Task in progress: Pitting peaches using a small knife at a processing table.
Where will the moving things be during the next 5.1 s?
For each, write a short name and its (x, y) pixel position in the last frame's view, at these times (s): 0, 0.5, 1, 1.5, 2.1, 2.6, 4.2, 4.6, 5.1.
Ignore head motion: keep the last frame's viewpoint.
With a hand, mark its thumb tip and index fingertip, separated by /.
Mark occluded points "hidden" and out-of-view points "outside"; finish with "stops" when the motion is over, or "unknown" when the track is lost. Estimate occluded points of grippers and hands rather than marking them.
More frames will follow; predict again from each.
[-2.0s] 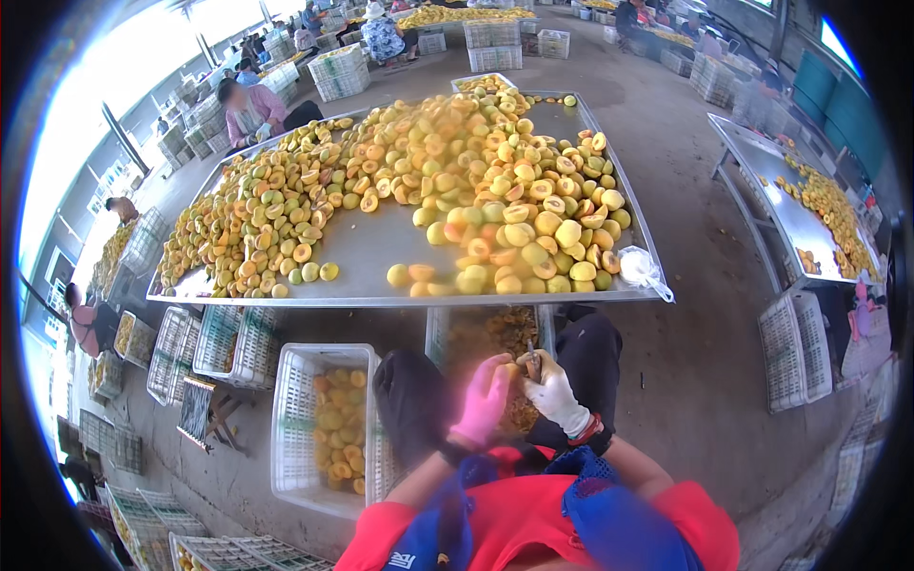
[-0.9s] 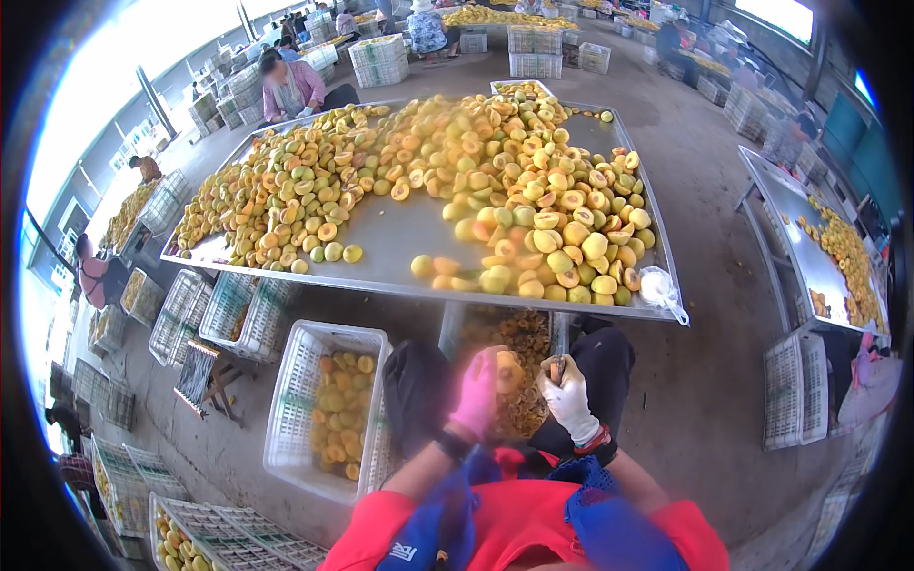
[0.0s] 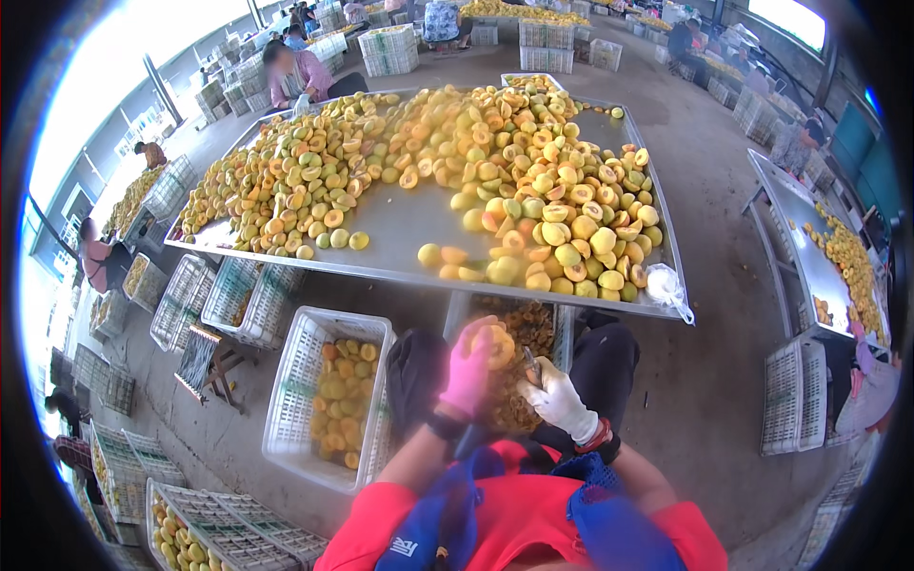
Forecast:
small pitting knife: (531, 368) (528, 370) (520, 370) (514, 369) (511, 368) (511, 369) (504, 367) (474, 378) (518, 363)
yellow-orange peach half: (496, 345) (500, 349) (489, 345) (506, 351) (506, 351) (505, 350) (461, 343) (474, 352) (323, 339)
left hand: (485, 329)/(495, 321) (490, 336)/(496, 324) (465, 323)/(486, 318) (483, 332)/(500, 326) (487, 332)/(501, 325) (491, 344)/(495, 324) (431, 318)/(462, 316) (454, 332)/(475, 331) (332, 321)/(311, 322)
right hand: (521, 385)/(529, 377) (518, 387)/(525, 377) (513, 382)/(520, 368) (513, 385)/(521, 371) (507, 383)/(517, 376) (505, 380)/(515, 372) (500, 398)/(506, 396) (472, 398)/(473, 395) (511, 389)/(513, 387)

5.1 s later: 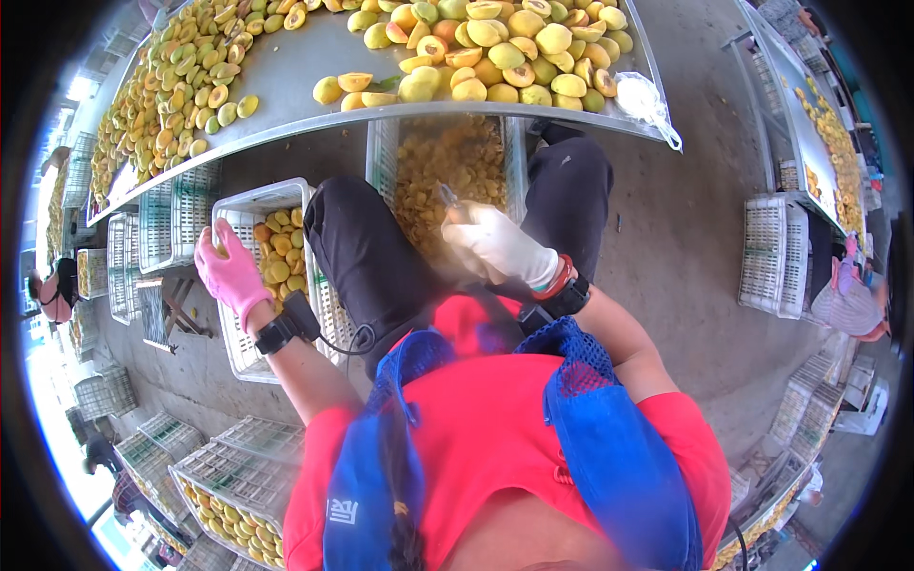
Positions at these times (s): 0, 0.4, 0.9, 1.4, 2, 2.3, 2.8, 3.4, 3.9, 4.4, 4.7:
small pitting knife: (451, 201) (443, 221) (457, 218) (447, 193) (460, 198) (457, 203) (451, 204) (444, 209) (436, 207) (437, 220) (435, 224)
yellow peach half: (354, 81) (354, 81) (380, 67) (409, 131) (437, 180) (437, 186) (429, 189) (426, 197) (419, 209) stops
left hand: (221, 219)/(206, 230) (332, 74)/(309, 85) (385, 77)/(367, 60) (414, 137)/(405, 105) (403, 161)/(421, 139) (416, 177)/(429, 145) (413, 201)/(411, 145) (423, 212)/(417, 158) (401, 227)/(391, 159) (389, 224)/(404, 158) (386, 223)/(409, 163)
right hand: (448, 236)/(450, 232) (442, 251)/(450, 247) (454, 244)/(461, 242) (441, 226)/(450, 213) (447, 219)/(449, 199) (446, 224)/(445, 202) (436, 221)/(446, 208) (434, 242)/(442, 231) (427, 239)/(433, 217) (426, 256)/(433, 252) (424, 254)/(432, 251)

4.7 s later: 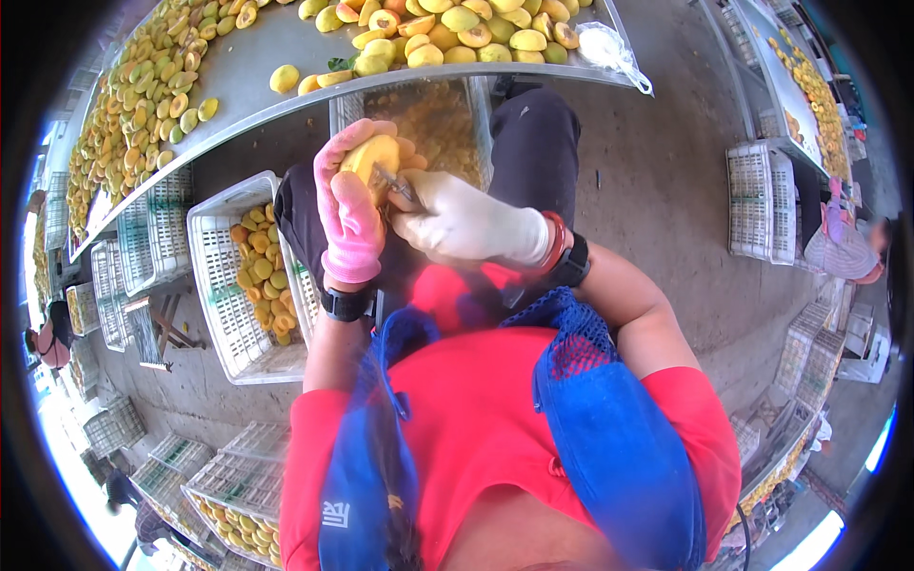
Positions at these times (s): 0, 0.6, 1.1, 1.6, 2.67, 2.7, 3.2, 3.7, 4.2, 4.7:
small pitting knife: (400, 187) (393, 201) (400, 212) (406, 210) (394, 176) (391, 175) (404, 166) (420, 170) (416, 145) (421, 151)
yellow peach half: (370, 166) (375, 175) (387, 180) (401, 171) (211, 206) (202, 217) hidden hidden hidden hidden
pale yellow peach half: (334, 77) (334, 77) (334, 77) (334, 77) (334, 77) (334, 77) (334, 77) (341, 62) (368, 107) (399, 125)
left hand: (343, 186)/(366, 128) (291, 162)/(386, 143) (302, 160)/(407, 162) (336, 131)/(418, 152) (183, 185)/(203, 189) (177, 195)/(186, 207) (323, 64)/(303, 90) (350, 66)/(322, 54) (347, 91)/(374, 77) (367, 119)/(393, 96)
right hand: (391, 219)/(400, 216) (394, 229)/(394, 222) (398, 239)/(406, 227) (403, 230)/(412, 225) (383, 203)/(380, 191) (382, 192)/(380, 177) (402, 193)/(406, 185) (416, 195)/(423, 190) (410, 173)/(422, 160) (416, 174)/(431, 161)

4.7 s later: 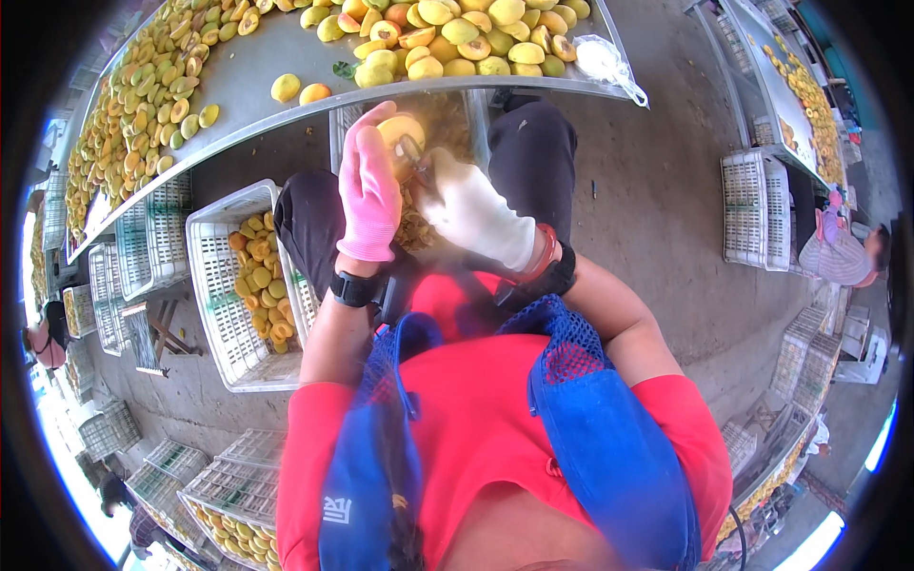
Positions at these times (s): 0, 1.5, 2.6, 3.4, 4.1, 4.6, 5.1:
small pitting knife: (420, 164) (413, 174) (404, 187) (402, 202) (405, 222) (401, 179) (412, 198)
pale yellow peach half: (400, 140) (402, 161) (393, 156) (392, 178) (409, 191) (207, 234) hidden
left hand: (368, 132)/(393, 109) (358, 124)/(408, 131) (328, 131)/(399, 120) (330, 137)/(398, 146) (394, 151)/(415, 167) (181, 219)/(189, 232) (323, 85)/(301, 86)
right hand: (414, 187)/(430, 174) (426, 194)/(437, 179) (402, 210)/(409, 194) (401, 231)/(404, 226) (406, 252)/(410, 244) (397, 210)/(407, 206) (410, 221)/(417, 222)

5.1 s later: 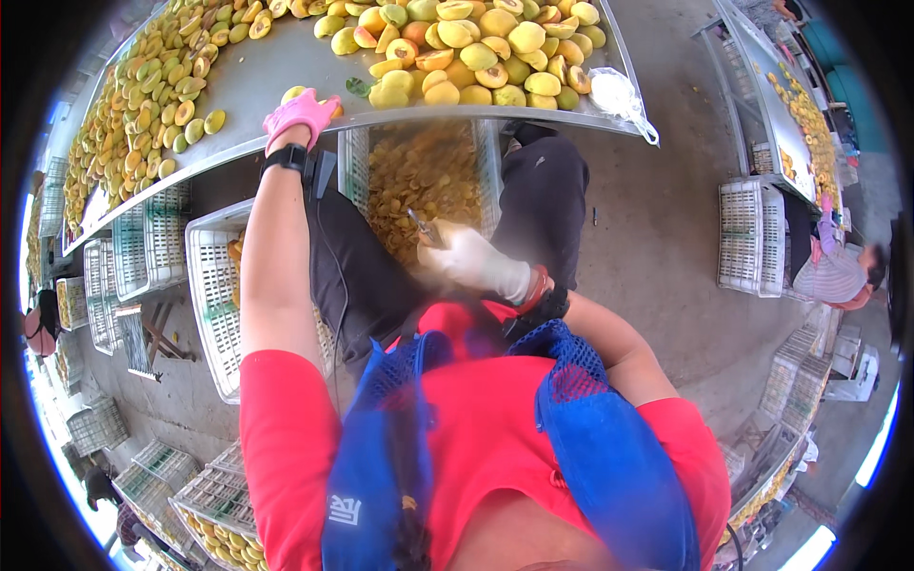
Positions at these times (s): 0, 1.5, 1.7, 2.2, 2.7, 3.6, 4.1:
small pitting knife: (424, 228) (443, 201) (435, 209) (430, 212) (428, 217) (421, 222) (428, 235)
orange peach half: (331, 110) (427, 200) (426, 204) (415, 204) (417, 209) (420, 211) (421, 217)
left hand: (335, 101)/(312, 99) (389, 185)/(399, 133) (390, 199)/(395, 139) (399, 193)/(402, 150) (413, 211)/(390, 155) (399, 209)/(395, 152) (394, 203)/(423, 172)
right hand: (422, 252)/(428, 253) (424, 225)/(424, 220) (422, 235)/(420, 234) (422, 244)/(424, 250) (420, 247)/(421, 249) (418, 262)/(400, 251) (425, 261)/(437, 266)

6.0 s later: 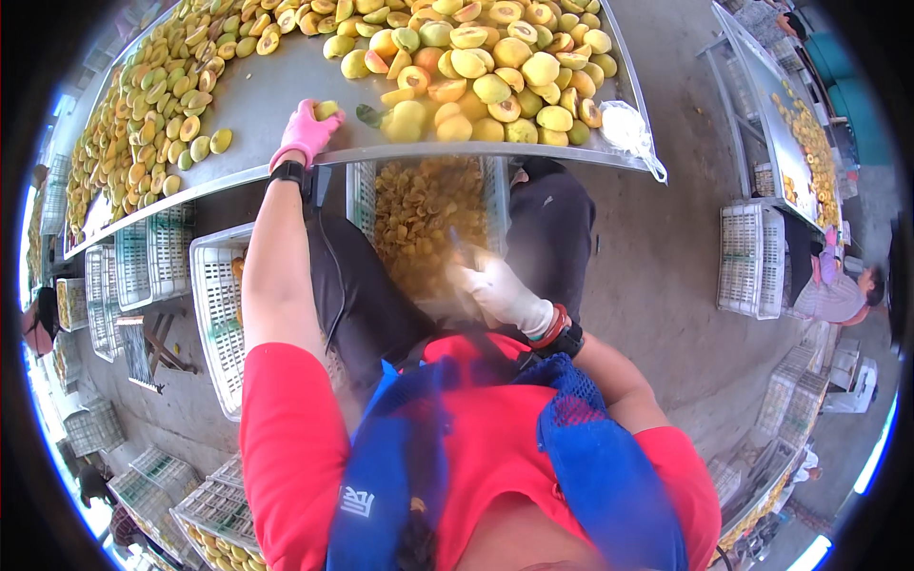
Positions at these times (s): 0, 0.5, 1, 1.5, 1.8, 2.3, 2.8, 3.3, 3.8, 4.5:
small pitting knife: (461, 251) (448, 229) (456, 243) (453, 257) (447, 261) (443, 266) (456, 286) (460, 293) (434, 299) (414, 288)
yellow-green peach half: (326, 111) (394, 193) (440, 241) (446, 249) (448, 256) (450, 258) (452, 274) (448, 279) (402, 261) (354, 277)
left hand: (338, 117)/(312, 105) (350, 158)/(399, 151) (400, 205)/(430, 185) (402, 229)/(428, 187) (410, 241)/(429, 194) (413, 239)/(433, 200) (429, 256)/(447, 214) (435, 262)/(448, 224) (348, 228)/(400, 200) (308, 256)/(342, 223)
right hand: (454, 271)/(457, 275) (435, 256)/(438, 259) (439, 266)/(445, 262) (436, 277)/(435, 272) (438, 280)/(436, 267) (437, 295)/(446, 296) (454, 328)/(465, 311) (462, 333)/(466, 324) (445, 337)/(453, 325) (420, 318)/(423, 312)

